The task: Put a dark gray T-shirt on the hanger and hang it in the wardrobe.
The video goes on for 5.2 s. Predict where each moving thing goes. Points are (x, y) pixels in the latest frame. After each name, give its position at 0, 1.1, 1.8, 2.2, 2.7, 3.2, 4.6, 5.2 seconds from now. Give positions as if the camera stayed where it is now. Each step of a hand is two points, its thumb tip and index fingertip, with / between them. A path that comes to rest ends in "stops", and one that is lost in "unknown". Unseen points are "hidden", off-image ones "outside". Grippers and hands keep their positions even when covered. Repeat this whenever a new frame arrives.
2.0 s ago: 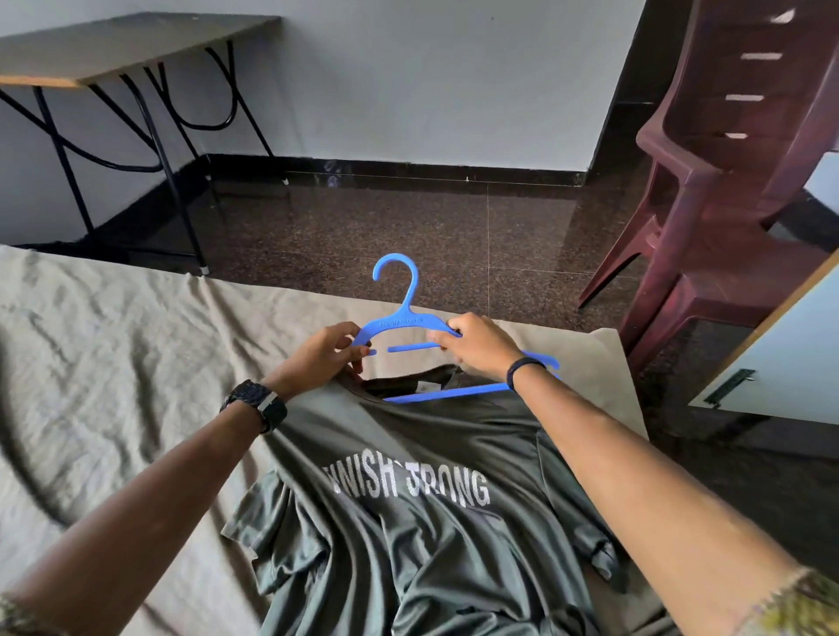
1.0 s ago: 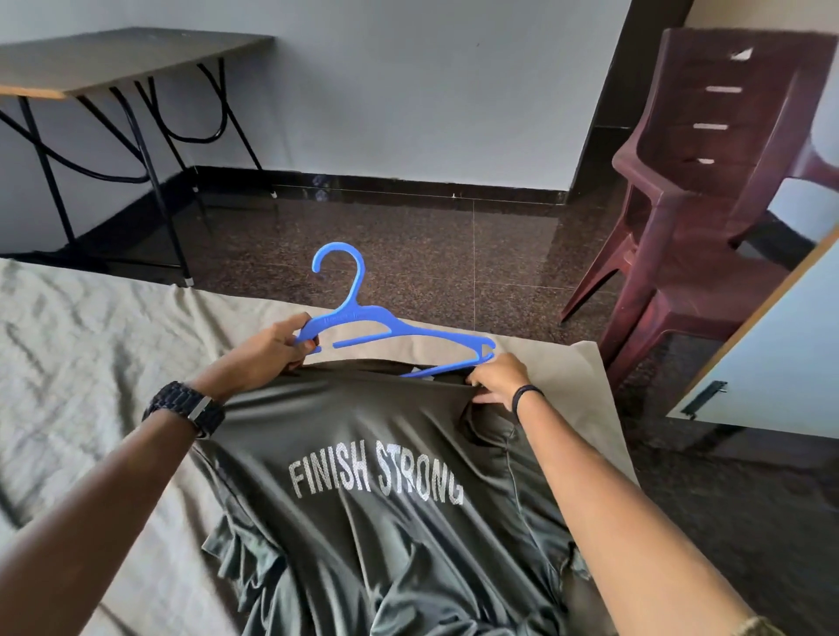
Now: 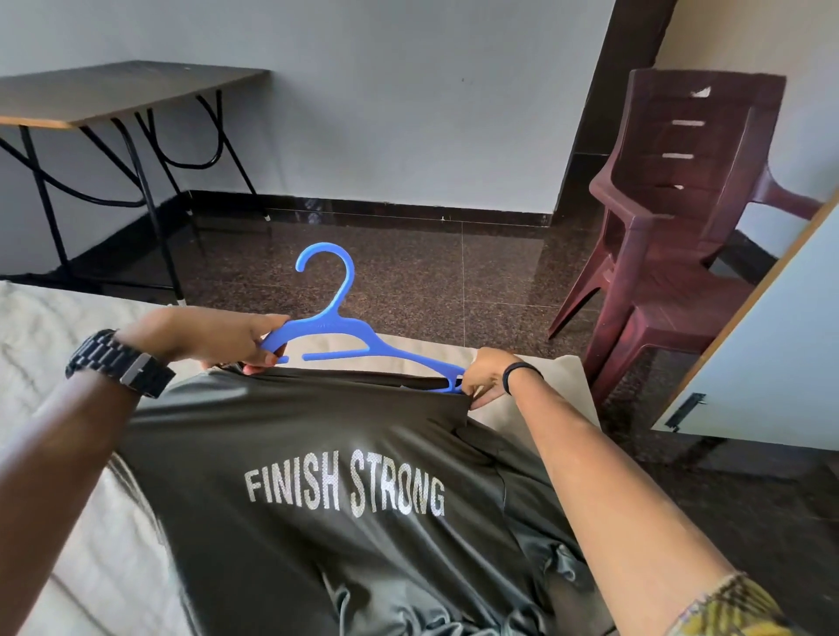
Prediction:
blue plastic hanger: (328, 325) (426, 227) outside outside hidden hidden hidden hidden
dark gray printed T-shirt: (354, 511) (397, 436) (658, 227) (740, 167) outside outside hidden hidden
left hand: (271, 360)/(285, 353) (376, 247)/(371, 243) outside outside outside outside unknown
right hand: (473, 392)/(466, 388) (497, 247)/(499, 253) outside unknown

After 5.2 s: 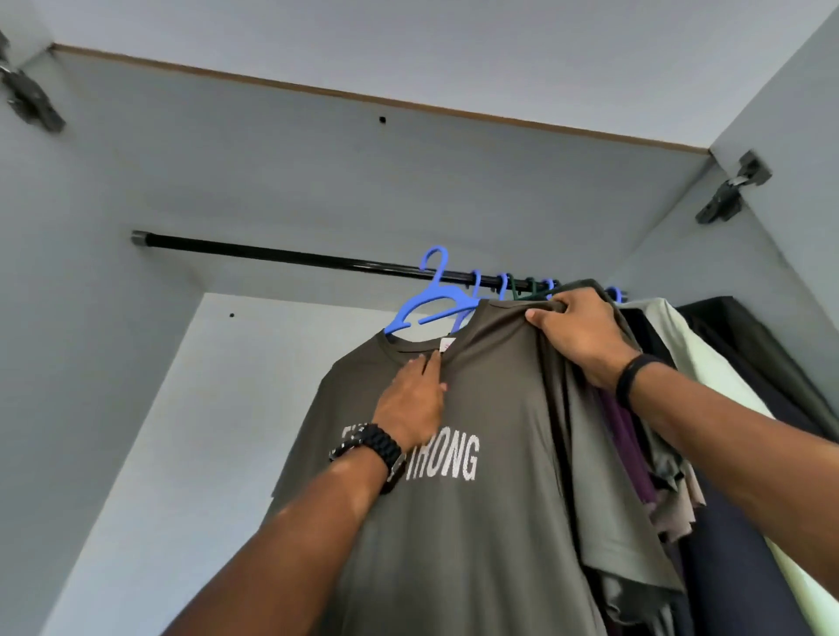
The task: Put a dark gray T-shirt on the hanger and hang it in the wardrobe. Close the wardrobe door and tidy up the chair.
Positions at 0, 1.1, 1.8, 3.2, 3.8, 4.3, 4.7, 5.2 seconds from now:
blue plastic hanger: (435, 292) (452, 334) (471, 318) hidden hidden hidden hidden hidden
dark gray printed T-shirt: (452, 498) (483, 454) (477, 526) hidden hidden outside stops
left hand: (441, 383)/(436, 354) (469, 376)/(471, 368) (525, 397)/(529, 400) unknown
right hand: (532, 309)/(555, 325) (507, 303)/(508, 303) (554, 435)/(556, 435) unknown

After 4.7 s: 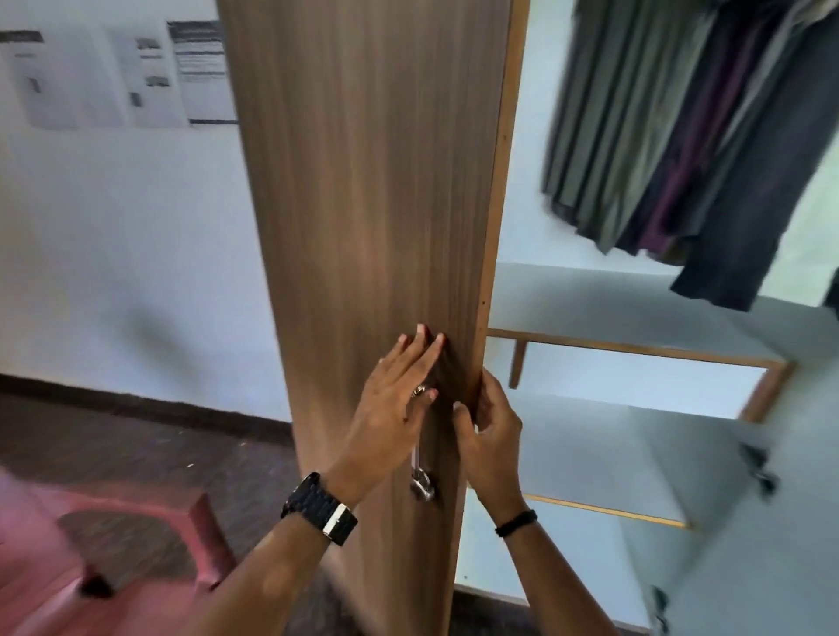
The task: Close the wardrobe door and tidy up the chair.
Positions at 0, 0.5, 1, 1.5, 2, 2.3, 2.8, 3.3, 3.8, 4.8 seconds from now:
wooden wardrobe door: (380, 275) (434, 235) (436, 234) (466, 277) (466, 277) (466, 277) (466, 277) (466, 277) (428, 235) (446, 244)
wooden wardrobe door: (780, 557) (780, 557) (780, 557) (780, 557) (780, 557) outside outside outside (756, 255) (742, 245)
left hand: (433, 389)/(440, 334) (517, 323)/(518, 276) (517, 314)/(518, 265) (703, 356)/(709, 326) outside outside outside (657, 367)/(656, 341) (561, 316)/(524, 312) (546, 316)/(514, 308)
right hand: (452, 398)/(467, 364) (531, 317)/(534, 296) (531, 301)/(535, 284) (711, 377)/(714, 359) outside outside outside (720, 389)/(693, 391) (600, 307)/(590, 324) (578, 288)/(571, 302)

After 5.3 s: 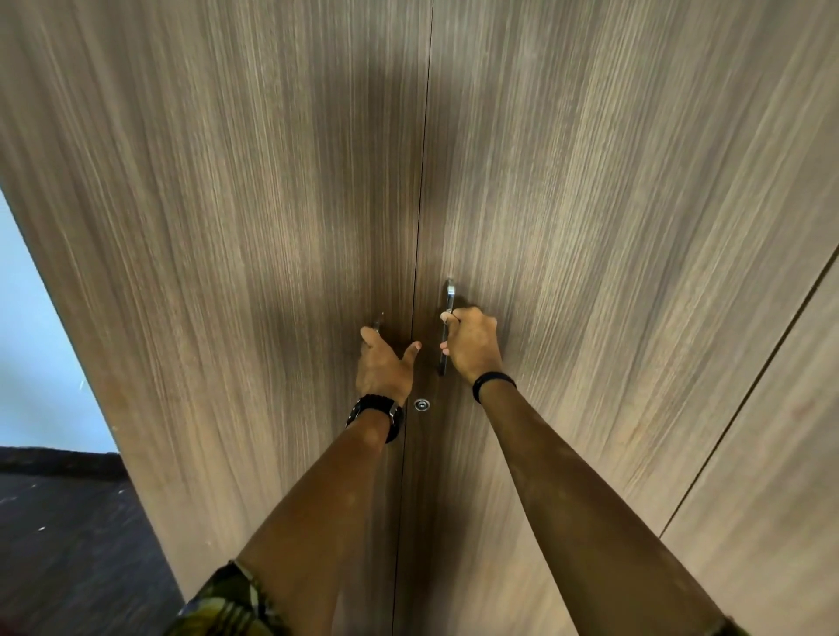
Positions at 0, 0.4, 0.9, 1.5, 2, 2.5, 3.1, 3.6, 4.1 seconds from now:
wooden wardrobe door: (243, 295) (220, 323) (220, 323) (220, 323) (220, 323) (220, 323) hidden hidden hidden
wooden wardrobe door: (603, 295) (633, 322) (633, 322) (633, 322) hidden hidden hidden hidden hidden
left hand: (417, 347)/(382, 338) (402, 361)/(379, 313) (394, 387)/(372, 341) outside outside outside outside outside outside
right hand: (446, 312)/(442, 328) (441, 346)/(458, 322) (420, 385)/(435, 352) outside/(50, 598) outside outside outside outside outside

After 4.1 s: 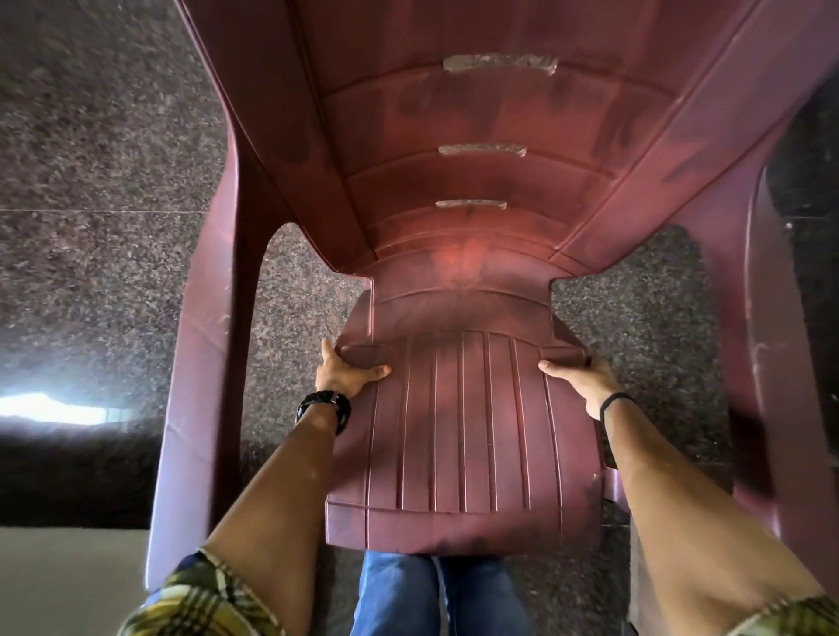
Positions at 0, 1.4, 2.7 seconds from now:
maroon plastic chair: (461, 282) outside outside
left hand: (392, 368)/(335, 346) outside/(823, 90) outside
right hand: (538, 368)/(552, 361) outside outside

